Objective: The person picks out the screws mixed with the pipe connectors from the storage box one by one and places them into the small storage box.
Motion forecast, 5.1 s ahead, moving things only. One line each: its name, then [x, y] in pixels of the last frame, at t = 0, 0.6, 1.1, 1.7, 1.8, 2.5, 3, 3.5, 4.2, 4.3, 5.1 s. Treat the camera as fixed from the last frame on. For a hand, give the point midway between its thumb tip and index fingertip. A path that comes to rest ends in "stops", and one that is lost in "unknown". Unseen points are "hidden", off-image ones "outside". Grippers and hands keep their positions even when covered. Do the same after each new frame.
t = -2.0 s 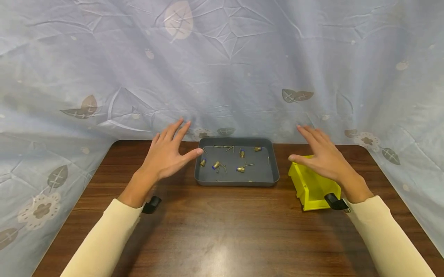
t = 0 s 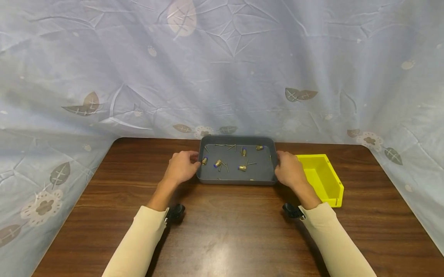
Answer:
gray plastic tray: [237, 160] [238, 163] [240, 169] [242, 179] [243, 182] [248, 192] [251, 194] stops
thin metal screw: [252, 163] [253, 168] [254, 174] [257, 183] [257, 186] [263, 195] stops
thin metal screw: [270, 158] [272, 163] [274, 168] [277, 178] [278, 181] [285, 189] [287, 192] stops
left hand: [193, 156] [193, 160] [194, 166] [194, 175] [194, 177] [198, 185] [200, 187] [205, 167] [211, 159] [210, 159] [205, 165]
right hand: [269, 158] [271, 162] [273, 168] [276, 178] [277, 180] [283, 192] [285, 195] [277, 180] [260, 174] [260, 175] [259, 187]

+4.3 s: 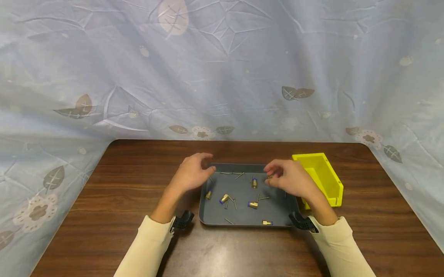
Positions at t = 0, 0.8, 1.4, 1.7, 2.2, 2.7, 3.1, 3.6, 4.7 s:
thin metal screw: [264, 199] [264, 199] [264, 199] [264, 199] [263, 198] [264, 197] [263, 197] [262, 192] [277, 180]
left hand: [207, 160] [202, 166] stops
right hand: [257, 175] [257, 188] [257, 193] [257, 195] [258, 195] [259, 195] [260, 195] [259, 193] [274, 181]

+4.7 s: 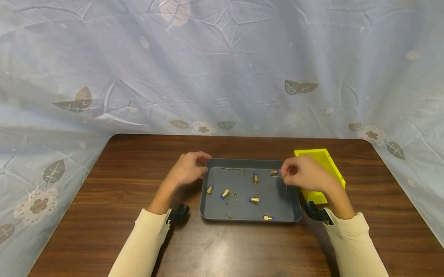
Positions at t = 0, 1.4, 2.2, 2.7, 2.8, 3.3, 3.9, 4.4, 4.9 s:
thin metal screw: [278, 176] [306, 163] [308, 165] [305, 167] [304, 167] hidden hidden hidden hidden
right hand: [276, 177] [300, 163] [301, 162] [300, 166] [300, 167] [299, 170] [298, 172] [301, 167] [295, 162]

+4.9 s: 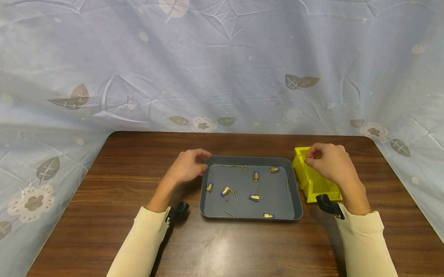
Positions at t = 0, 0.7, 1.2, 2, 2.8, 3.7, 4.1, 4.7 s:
gray plastic tray: [250, 188] [250, 188] [250, 188] [250, 188] [250, 188] [249, 188] [244, 188] [237, 188]
thin metal screw: [287, 185] [287, 185] [287, 185] [287, 185] [287, 185] [284, 185] [280, 185] [274, 185]
left hand: [202, 160] [202, 160] [203, 160] [202, 160] [202, 160] [200, 161] [195, 160] [190, 159]
right hand: [297, 159] [282, 164] [274, 169] [274, 173] [272, 173] [274, 173] [270, 175] [264, 175]

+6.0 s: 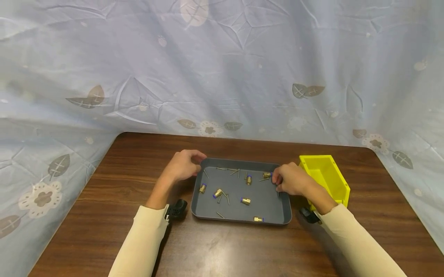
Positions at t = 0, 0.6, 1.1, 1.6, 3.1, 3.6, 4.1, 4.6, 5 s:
thin metal screw: [278, 191] [275, 190] [273, 190] [273, 191] [268, 188] [269, 185] [271, 179] [273, 174] [283, 167]
right hand: [266, 185] [263, 185] [263, 184] [262, 186] [263, 186] [265, 183] [266, 180] [268, 175] [278, 169]

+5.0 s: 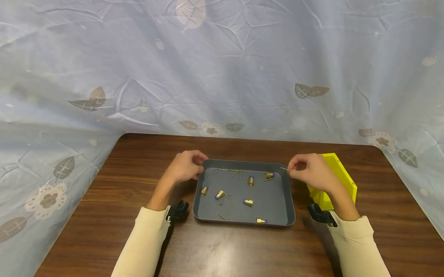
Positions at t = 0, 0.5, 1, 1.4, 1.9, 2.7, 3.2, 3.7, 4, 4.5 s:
thin metal screw: [284, 168] [302, 163] [314, 165] [319, 165] [320, 166] [318, 166] hidden hidden hidden hidden
right hand: [279, 171] [296, 165] [306, 164] [310, 163] [312, 164] [311, 164] [309, 165] [307, 163] [305, 159] [293, 154]

